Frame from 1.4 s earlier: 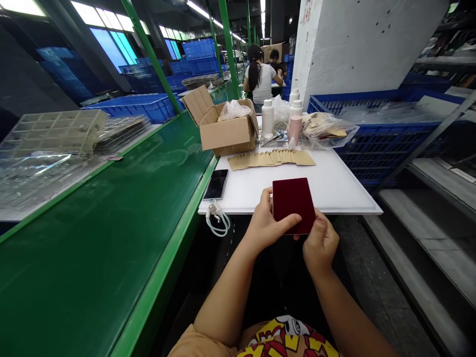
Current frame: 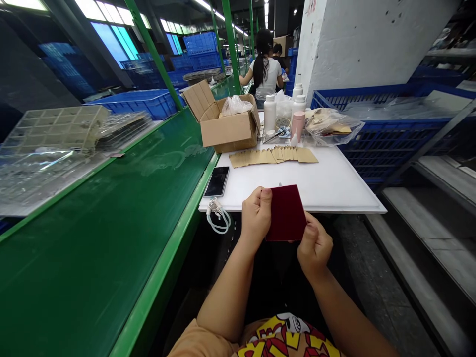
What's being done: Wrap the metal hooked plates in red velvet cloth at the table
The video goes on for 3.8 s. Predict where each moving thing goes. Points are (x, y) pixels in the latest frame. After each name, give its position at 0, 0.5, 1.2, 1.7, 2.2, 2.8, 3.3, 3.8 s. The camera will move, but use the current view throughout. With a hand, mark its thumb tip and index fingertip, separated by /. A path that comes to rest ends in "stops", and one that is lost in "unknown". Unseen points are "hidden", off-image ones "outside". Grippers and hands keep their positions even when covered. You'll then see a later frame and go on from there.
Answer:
red velvet-covered hooked plate: (285, 213) (292, 221) (307, 209) (305, 201) (307, 209) (313, 218) (301, 213) (287, 213)
left hand: (270, 190)/(266, 207) (278, 198)/(276, 214) (306, 224)/(301, 208) (297, 219)/(300, 206) (297, 227)/(299, 207) (300, 233)/(303, 212) (287, 206)/(289, 199) (255, 191)/(278, 204)
right hand: (309, 224)/(295, 212) (305, 197)/(298, 211) (328, 202)/(307, 198) (323, 209)/(305, 202) (324, 207)/(309, 205) (345, 197)/(320, 196) (308, 217)/(304, 205) (295, 227)/(290, 212)

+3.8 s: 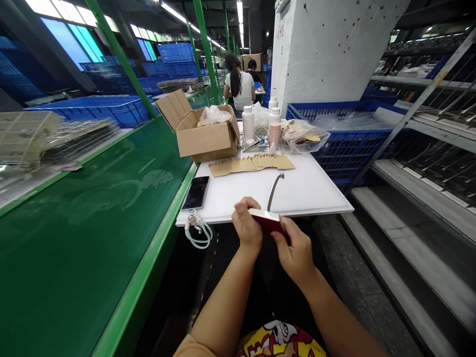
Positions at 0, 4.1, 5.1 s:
left hand: (235, 203)/(259, 214) (251, 193)/(255, 190) (268, 164)/(270, 164)

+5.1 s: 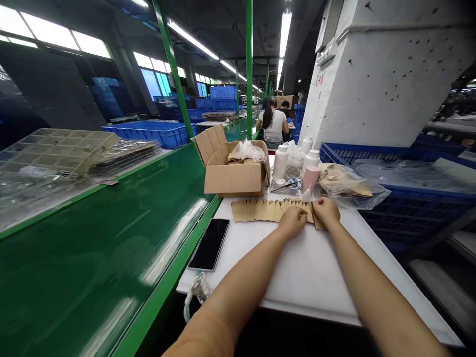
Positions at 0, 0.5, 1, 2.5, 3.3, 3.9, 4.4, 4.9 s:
red velvet cloth square: hidden hidden hidden (298, 193) (296, 190) (300, 202) (289, 195) (291, 196)
tan backing paper: (318, 215) (307, 218) (305, 221) (308, 192) (308, 192) (317, 204) (360, 195) (366, 190)
left hand: (306, 216)/(308, 216) (303, 206)/(301, 209) (302, 209)/(300, 210) (300, 200)/(299, 202) (302, 201)/(297, 204) (294, 202)/(287, 205) (285, 197)/(281, 197) (287, 198)/(285, 198)
right hand: (313, 203)/(315, 207) (300, 202)/(305, 206) (300, 206)/(305, 207) (304, 196)/(308, 201) (301, 198)/(306, 200) (318, 200)/(322, 202) (372, 202)/(371, 195) (358, 202)/(357, 194)

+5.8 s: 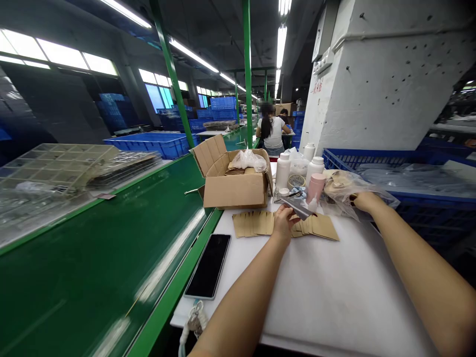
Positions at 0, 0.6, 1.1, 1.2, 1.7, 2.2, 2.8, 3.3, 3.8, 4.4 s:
red velvet cloth square: (295, 207) (302, 204) (311, 203) (312, 202) (323, 208) (316, 213) (323, 211) (323, 213) (319, 214) hidden
tan backing paper: (353, 195) (374, 199) stops
square metal hooked plate: hidden (205, 206) (205, 206) (205, 206) (205, 206) (205, 206) (205, 206) (192, 211) (161, 211) (321, 288)
left hand: (294, 210)/(293, 207) (307, 213)/(302, 211) (315, 221)/(314, 212) (315, 222)/(315, 213) (320, 228)/(322, 215) (304, 211)/(302, 210) (304, 208)/(293, 194) (192, 186)/(184, 186) (162, 212)/(157, 214) (316, 297)/(312, 285)
right hand: (350, 195)/(350, 195) (311, 216)/(310, 207) (310, 219)/(315, 216) (310, 219)/(315, 217) (320, 217)/(320, 214) (323, 222)/(319, 211) (334, 212)/(335, 212) (333, 215)/(335, 214) (330, 215)/(330, 215) unknown

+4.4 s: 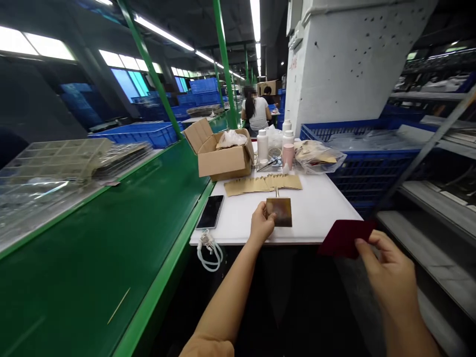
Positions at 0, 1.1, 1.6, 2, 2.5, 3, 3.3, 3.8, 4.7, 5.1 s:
square metal hooked plate: (279, 211) (280, 200) (280, 200) (280, 200) (280, 200) (280, 200) (280, 200) hidden hidden hidden
left hand: (274, 214)/(272, 209) (273, 215)/(272, 218) (270, 209)/(269, 214) (270, 208)/(269, 214) stops

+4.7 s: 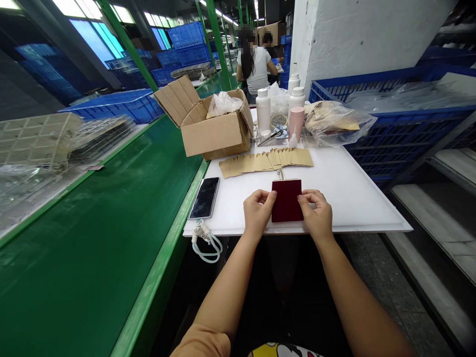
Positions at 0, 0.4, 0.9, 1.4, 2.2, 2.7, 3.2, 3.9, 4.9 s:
red velvet cloth square: (287, 200) (287, 201) (287, 201) (285, 200) (288, 200) (288, 198) (285, 200) (287, 196) (296, 220)
square metal hooked plate: hidden hidden hidden hidden hidden hidden hidden (288, 195) (296, 216)
left hand: (275, 191)/(273, 200) (275, 191)/(273, 201) (276, 186)/(270, 202) (272, 187)/(268, 204) (290, 179)/(290, 181) (292, 180)/(291, 182) (282, 184)/(281, 180) (277, 213)/(280, 202) (295, 243)/(293, 226)
right hand: (300, 196)/(299, 203) (300, 196)/(299, 202) (299, 193)/(299, 202) (297, 191)/(298, 201) (299, 191)/(299, 201) (300, 193)/(308, 211) (289, 180)/(292, 184) (293, 208)/(295, 197) (323, 234)/(314, 214)

